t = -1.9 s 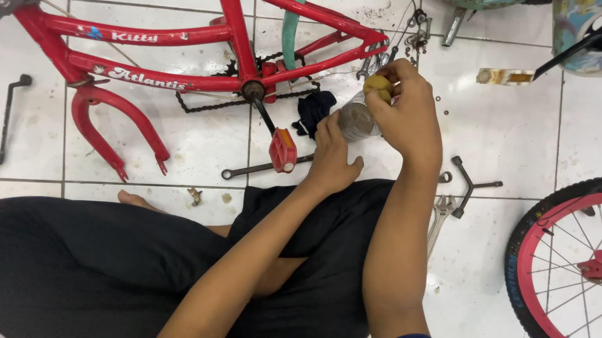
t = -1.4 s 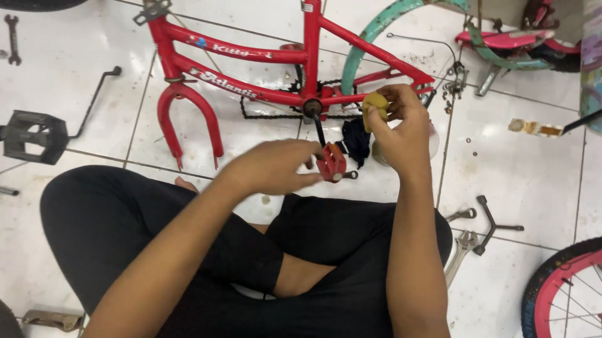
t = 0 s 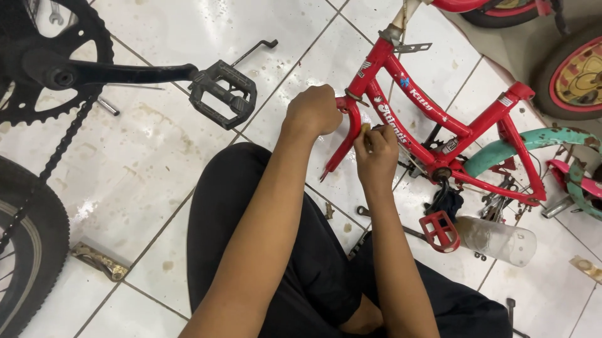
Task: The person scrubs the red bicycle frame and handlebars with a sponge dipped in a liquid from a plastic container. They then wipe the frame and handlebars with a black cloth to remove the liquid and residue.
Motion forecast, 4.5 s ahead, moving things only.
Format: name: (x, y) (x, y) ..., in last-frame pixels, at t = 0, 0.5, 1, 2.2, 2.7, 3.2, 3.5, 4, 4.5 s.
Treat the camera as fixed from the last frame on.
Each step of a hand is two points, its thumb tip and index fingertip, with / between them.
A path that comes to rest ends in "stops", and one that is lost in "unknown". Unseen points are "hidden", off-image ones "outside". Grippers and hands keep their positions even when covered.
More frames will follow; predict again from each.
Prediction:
yellow sponge: (366, 132) (356, 112) (355, 141) (344, 159) (341, 150) (346, 140) (350, 99) hidden hidden
red bicycle frame: (435, 131) (444, 141) (441, 140) (440, 137) (439, 138) (441, 136) (440, 134) (443, 138) (444, 139)
left hand: (331, 116)/(329, 106) (322, 116)/(324, 110) (318, 117)/(322, 116) (326, 116)/(329, 115) (325, 116)/(328, 117) (312, 117)/(317, 112) (310, 115)/(314, 111) (323, 101)/(310, 93) (318, 118)/(314, 89)
right hand: (361, 130)/(362, 134) (355, 115)/(358, 109) (351, 145)/(357, 136) (341, 165)/(346, 159) (340, 156)/(343, 152) (343, 144)/(342, 141) (347, 105)/(349, 101) (333, 111)/(335, 104) (309, 144)/(304, 135)

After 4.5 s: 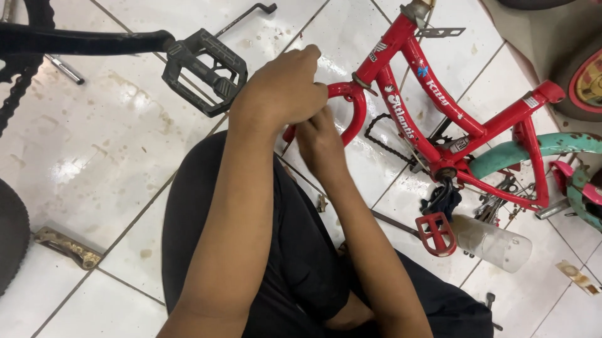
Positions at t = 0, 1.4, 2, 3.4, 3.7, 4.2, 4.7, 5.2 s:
yellow sponge: hidden hidden hidden (328, 84) (326, 84) (321, 84) (323, 87) (348, 85)
red bicycle frame: (453, 137) (450, 137) (455, 140) (464, 142) (462, 143) (459, 144) (464, 144) (465, 144)
right hand: (296, 124)/(291, 112) (268, 149)/(260, 138) (295, 115)/(297, 96) (327, 93)/(328, 88) (289, 124)/(287, 123) (312, 94)/(315, 91) (318, 97)/(320, 93) (347, 91)/(349, 90)

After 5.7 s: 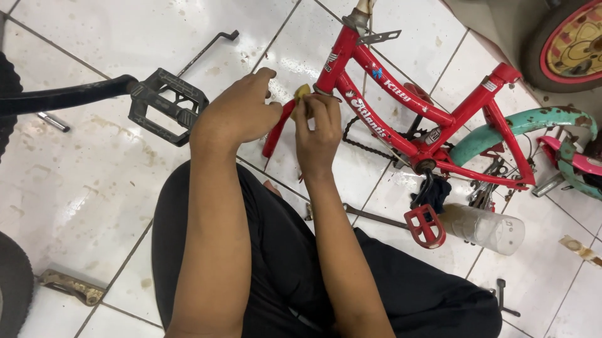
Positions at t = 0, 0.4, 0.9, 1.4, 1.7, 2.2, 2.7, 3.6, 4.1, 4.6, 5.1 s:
yellow sponge: (302, 93) (319, 104) hidden hidden hidden hidden (281, 100) (333, 139) (335, 110) (306, 101) hidden
red bicycle frame: (425, 131) (422, 127) (420, 125) (420, 123) (419, 126) (422, 127) (428, 129) (421, 123) (425, 125) (423, 125) (410, 131)
left hand: (270, 105)/(262, 77) (269, 106)/(262, 77) (266, 109)/(265, 69) (265, 110)/(265, 71) (268, 107)/(265, 78) (270, 102)/(263, 77) (276, 105)/(270, 77) (278, 112)/(276, 97) (280, 112)/(277, 97) (279, 110)/(274, 96) (278, 73)/(264, 63)
right hand: (303, 98)/(303, 98) (317, 106)/(317, 109) (253, 129)/(253, 115) (263, 140)/(257, 124) (258, 155)/(252, 150) (264, 139)/(259, 132) (280, 111)/(282, 110) (327, 136)/(329, 131) (337, 115)/(337, 110) (306, 109)/(305, 107) (267, 118)/(256, 100)

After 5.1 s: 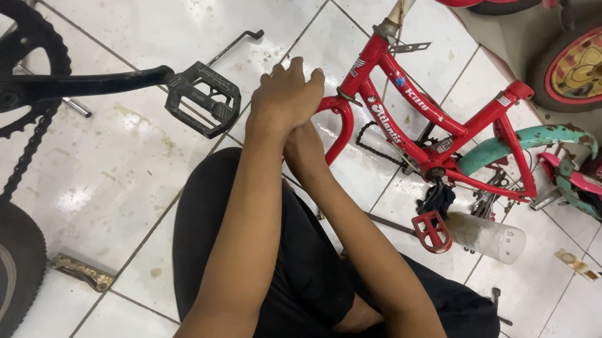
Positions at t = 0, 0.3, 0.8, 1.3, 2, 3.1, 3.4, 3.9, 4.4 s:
yellow sponge: hidden hidden hidden hidden (364, 76) (379, 73) (405, 0) (402, 0) (440, 45)
red bicycle frame: (436, 139) (438, 137) (438, 139) (439, 139) (443, 134) (435, 136) (432, 137) (436, 137) (423, 132)
left hand: (315, 74)/(298, 63) (315, 75)/(298, 66) (314, 77)/(299, 65) (314, 86)/(294, 74) (320, 122)/(331, 85) (323, 118)/(326, 86) (346, 101)/(343, 80) (334, 105)/(341, 88) (332, 105)/(338, 89)
right hand: (294, 117)/(287, 98) (302, 110)/(297, 96) (279, 133)/(282, 130) (295, 125)/(291, 121) (359, 79)/(360, 78) (373, 81)/(380, 75) (396, 23)/(400, 6) (400, 15)/(404, 1) (440, 51)/(449, 30)

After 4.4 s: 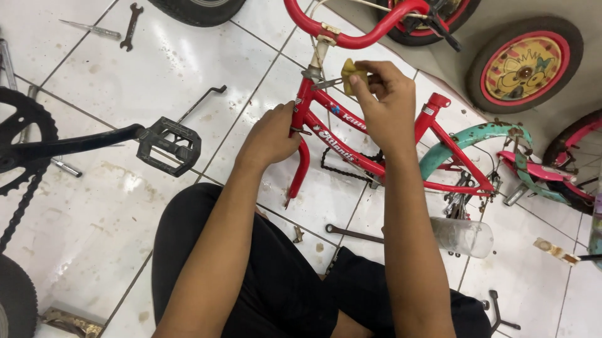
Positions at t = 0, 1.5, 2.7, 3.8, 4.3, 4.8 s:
clear plastic container: (458, 237) (463, 225) (450, 241) (429, 235) (436, 237) (438, 240)
red bicycle frame: (381, 147) (351, 131) stops
left hand: (291, 138)/(294, 124) (440, 243)/(466, 206) (447, 254)/(452, 226) (438, 252)/(441, 220) (437, 252)/(443, 221) (437, 253)/(445, 224)
right hand: (354, 81)/(356, 64) (442, 230)/(433, 227) (427, 238)/(426, 236) (419, 236)/(418, 234) (420, 233)/(416, 231) (416, 237)/(412, 235)

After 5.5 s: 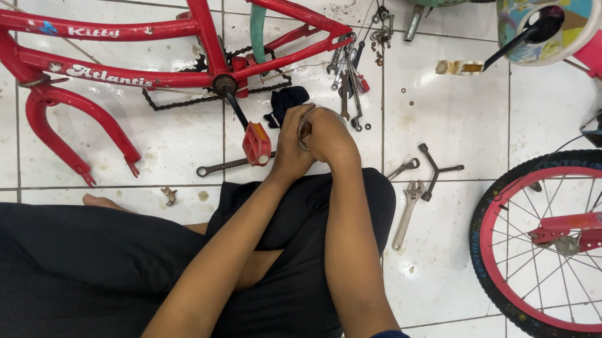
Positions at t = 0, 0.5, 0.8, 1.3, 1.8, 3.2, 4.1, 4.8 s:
yellow sponge: hidden hidden hidden (306, 132) (306, 134) (333, 105) (279, 102) (112, 73)
clear plastic container: (318, 128) (318, 127) (318, 128) (310, 129) (313, 129) (324, 121) (350, 112) (350, 112)
left hand: (328, 141)/(315, 108) (330, 143)/(314, 108) (331, 143)/(312, 106) (332, 145)/(312, 105) (331, 145)/(313, 107) (334, 136)/(307, 89) (195, 139)/(210, 121) (21, 43)/outside
right hand: (308, 137)/(310, 129) (312, 130)/(311, 132) (309, 128)/(311, 131) (302, 136)/(304, 129) (301, 137)/(299, 129) (323, 100)/(332, 95) (268, 97)/(282, 84) (97, 73)/(93, 13)

